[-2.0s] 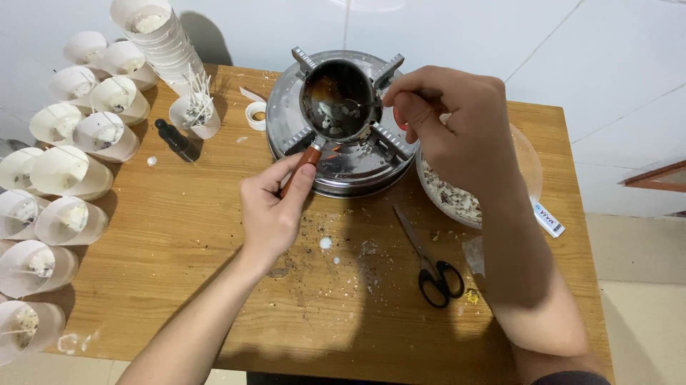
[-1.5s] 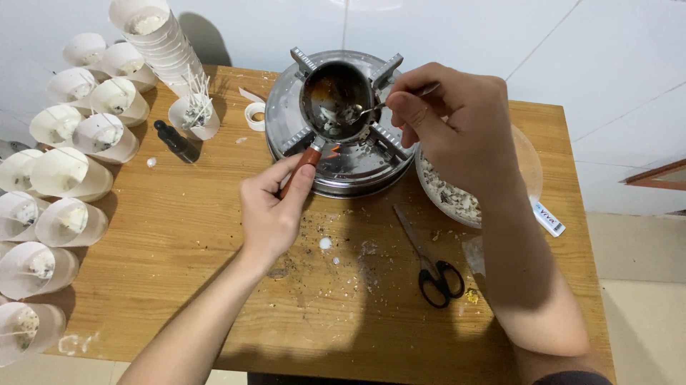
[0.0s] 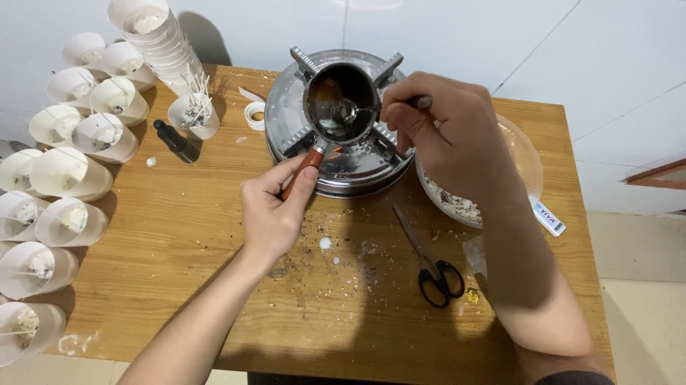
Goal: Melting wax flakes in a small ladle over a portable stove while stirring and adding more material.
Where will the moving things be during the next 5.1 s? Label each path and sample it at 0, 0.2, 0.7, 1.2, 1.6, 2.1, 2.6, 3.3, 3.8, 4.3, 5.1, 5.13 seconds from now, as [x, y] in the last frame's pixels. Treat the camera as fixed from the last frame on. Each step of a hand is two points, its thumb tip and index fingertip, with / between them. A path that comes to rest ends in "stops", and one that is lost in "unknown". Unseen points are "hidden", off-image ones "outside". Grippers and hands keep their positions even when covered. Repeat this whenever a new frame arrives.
small steel ladle pot with wooden handle: [340, 106] [340, 108] [343, 111] [340, 107] [341, 108] [342, 108] [342, 109] [342, 108] [346, 109] [338, 106] [323, 99] [322, 99]
small metal spoon: [378, 108] [375, 115] [378, 114] [379, 109] [377, 113] [380, 115] [384, 116] [380, 106] [392, 84] [381, 86] [348, 134] [344, 135]
right hand: [387, 105]/[386, 119] [382, 109]/[385, 125] [383, 109]/[388, 127] [388, 104]/[388, 122] [386, 108]/[387, 125] [388, 108]/[386, 121] [395, 103]/[392, 125] [393, 98]/[382, 112] [413, 74]/[398, 90] [410, 92]/[390, 103] [364, 138]/[350, 140] [359, 146]/[347, 145]

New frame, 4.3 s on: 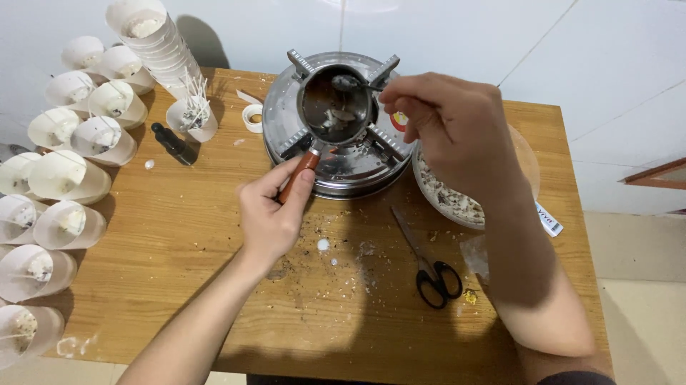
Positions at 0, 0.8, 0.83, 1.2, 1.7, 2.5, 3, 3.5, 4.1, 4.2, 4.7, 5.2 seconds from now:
small steel ladle pot with wooden handle: [334, 108] [319, 102] [318, 102] [324, 109] [322, 108] [310, 96] [312, 97] [313, 98] [315, 98] [316, 99] stops
small metal spoon: [375, 89] [344, 136] [340, 137] [327, 143] [360, 103] [346, 115] [338, 134] [333, 128] [328, 132] [343, 120] [334, 125] [367, 108]
left hand: [309, 172]/[314, 154] [301, 170]/[306, 155] [301, 169]/[304, 154] [313, 175]/[314, 163] [309, 174]/[310, 163] [292, 166]/[300, 152] [293, 165]/[300, 154] [295, 167]/[304, 154] [299, 168]/[306, 154] [297, 169]/[305, 155] [300, 171]/[307, 158] [300, 170]/[305, 152]
right hand: [405, 95]/[385, 105] [360, 140]/[345, 142] [355, 147]/[343, 147] [335, 156]/[327, 164] [404, 93]/[386, 100] [363, 122]/[348, 128] [360, 129]/[342, 138] [358, 133]/[341, 146] [350, 140]/[335, 150] [361, 130]/[343, 142] [354, 132]/[338, 140] [387, 115]/[368, 127]

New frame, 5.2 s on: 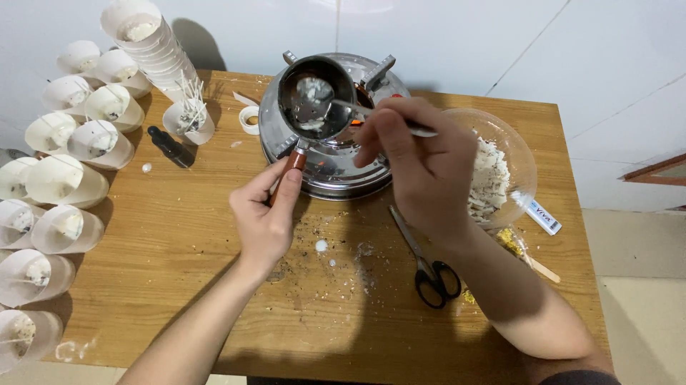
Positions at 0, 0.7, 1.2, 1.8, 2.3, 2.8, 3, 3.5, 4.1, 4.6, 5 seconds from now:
small metal spoon: [360, 109] [341, 125] [345, 127] [360, 104] [363, 100] [354, 126] [354, 136] [349, 128] [364, 93] [365, 104] [363, 119]
right hand: [380, 116]/[362, 128] [358, 128]/[345, 136] [367, 137]/[351, 139] [381, 115]/[363, 121] [391, 112]/[369, 117] [383, 119]/[366, 123] [381, 121]/[363, 128] [376, 124]/[359, 133] [386, 110]/[369, 113] [391, 116]/[372, 120] [389, 118]/[372, 128]

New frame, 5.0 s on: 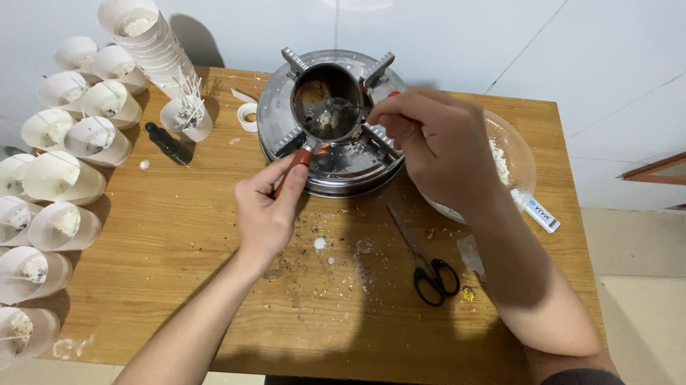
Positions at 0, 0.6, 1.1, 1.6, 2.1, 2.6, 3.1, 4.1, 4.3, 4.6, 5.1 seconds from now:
small metal spoon: [363, 115] [361, 122] [365, 116] [364, 120] [370, 108] [365, 119] [362, 127] [359, 131] [358, 130] [361, 126] [356, 129]
right hand: [389, 115]/[372, 125] [385, 117]/[373, 127] [393, 112]/[375, 125] [387, 119]/[373, 128] [394, 113]/[377, 124] [390, 122]/[370, 127] [386, 128]/[369, 138] [381, 131]/[368, 143] [379, 130]/[367, 141] [380, 130]/[367, 137] [377, 129]/[365, 143]

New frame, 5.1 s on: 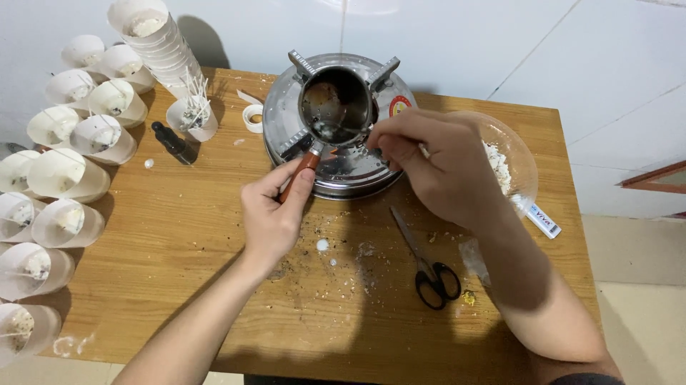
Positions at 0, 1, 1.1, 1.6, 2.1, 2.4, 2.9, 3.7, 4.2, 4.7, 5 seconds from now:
small metal spoon: [362, 133] [362, 124] [365, 119] [368, 116] [362, 134] [359, 128] [369, 99] [362, 106] [360, 121] [350, 140] [354, 125]
right hand: [384, 133]/[371, 147] [397, 111]/[384, 116] [401, 107]/[387, 112] [384, 124]/[366, 133] [392, 123]/[373, 134] [386, 127]/[366, 135] [390, 122]/[368, 120] [382, 128]/[361, 126] [383, 125]/[366, 124] [371, 135]/[353, 145] [394, 121]/[374, 123]

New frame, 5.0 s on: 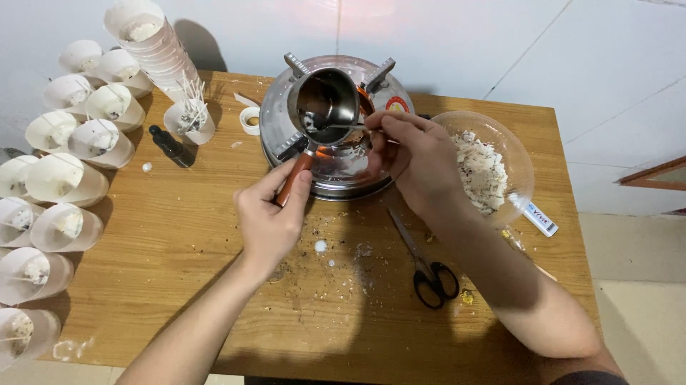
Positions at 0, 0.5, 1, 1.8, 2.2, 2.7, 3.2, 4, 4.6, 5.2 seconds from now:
small metal spoon: [349, 126] [350, 123] [358, 114] [347, 129] [359, 116] [359, 111] [352, 130] [356, 129] [350, 133] [359, 127]
right hand: [389, 121]/[369, 124] [376, 128]/[358, 123] [384, 126]/[364, 121] [375, 134]/[356, 134] [385, 125]/[369, 125] [385, 123]/[368, 122] [383, 128]/[368, 132] [383, 131]/[365, 131] [375, 136]/[361, 136] [382, 133]/[366, 137]

